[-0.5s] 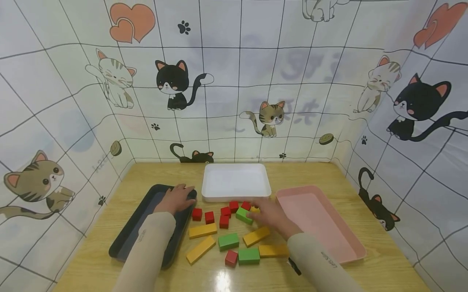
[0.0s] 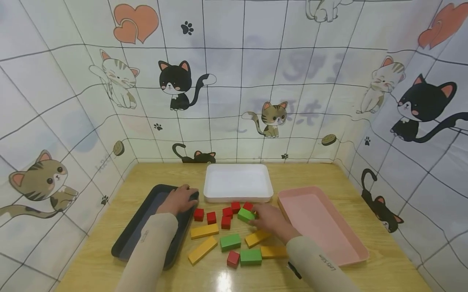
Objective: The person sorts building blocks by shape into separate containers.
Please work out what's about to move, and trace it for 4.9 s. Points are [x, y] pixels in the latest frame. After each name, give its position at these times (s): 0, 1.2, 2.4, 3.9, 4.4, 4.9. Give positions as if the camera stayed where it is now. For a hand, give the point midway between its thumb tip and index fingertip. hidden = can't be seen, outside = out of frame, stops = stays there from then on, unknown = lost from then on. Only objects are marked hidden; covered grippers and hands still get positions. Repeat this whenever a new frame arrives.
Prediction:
green rectangular block: [246, 215] [246, 216] [243, 204] [219, 193] stops
right hand: [253, 219] [254, 220] [248, 206] [233, 185] [234, 198] [236, 230]

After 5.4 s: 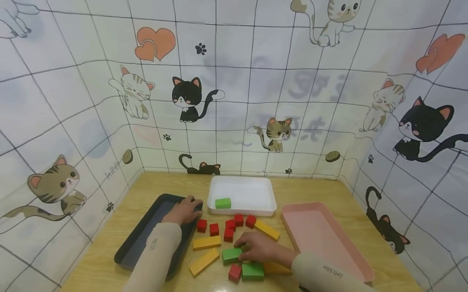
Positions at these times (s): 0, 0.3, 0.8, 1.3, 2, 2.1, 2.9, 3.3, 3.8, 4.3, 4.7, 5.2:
green rectangular block: [232, 255] [232, 256] [232, 255] [232, 244] [233, 229] [233, 227] [236, 208] [241, 201] [247, 193] [246, 197] [239, 203] [239, 203]
right hand: [238, 254] [239, 254] [238, 254] [238, 243] [239, 231] [239, 229] [242, 211] [246, 203] [252, 195] stops

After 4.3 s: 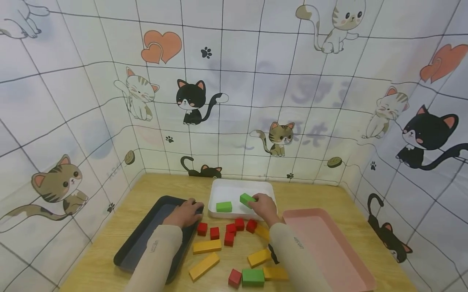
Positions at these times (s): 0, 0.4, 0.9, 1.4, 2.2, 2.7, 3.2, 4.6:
green rectangular block: [248, 200] [240, 206] stops
green rectangular block: [253, 277] [253, 277] [253, 277] [253, 277] [253, 277] [253, 277] [254, 277] [250, 254]
right hand: [254, 201] [250, 198] [252, 200] [251, 209] [258, 238] [259, 261] [258, 275] [252, 255]

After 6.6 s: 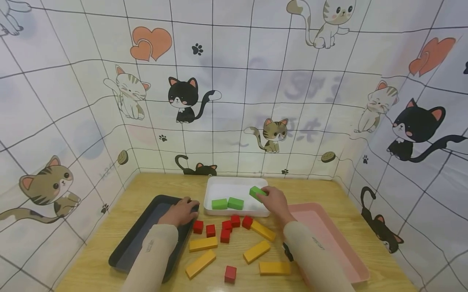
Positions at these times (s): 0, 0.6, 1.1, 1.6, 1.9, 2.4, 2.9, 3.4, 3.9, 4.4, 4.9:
green rectangular block: [258, 194] [257, 194] [252, 201] stops
right hand: [261, 194] [261, 194] [261, 192] [261, 192] [259, 192] [256, 192] [248, 194] [237, 205] [219, 227] [210, 247] [207, 259]

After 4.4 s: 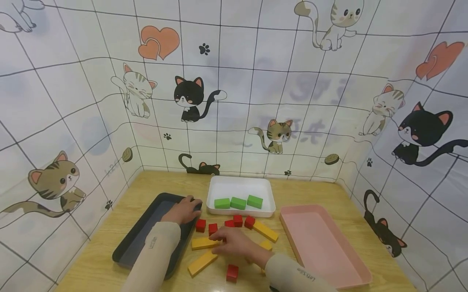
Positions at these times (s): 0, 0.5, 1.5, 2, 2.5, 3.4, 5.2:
long yellow block: [203, 262] [202, 262] [205, 260] [210, 246] [230, 218] [269, 198] [293, 224]
right hand: [213, 246] [210, 257] [213, 259] [220, 246] [237, 221] [277, 201] unknown

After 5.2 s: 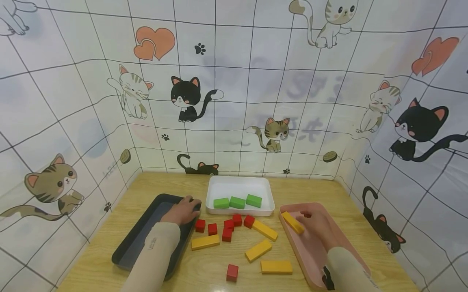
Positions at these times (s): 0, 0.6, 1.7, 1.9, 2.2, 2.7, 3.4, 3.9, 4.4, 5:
long yellow block: [205, 242] [205, 242] [205, 242] [205, 242] [205, 242] [205, 242] [205, 242] [204, 244] [205, 245] [216, 239]

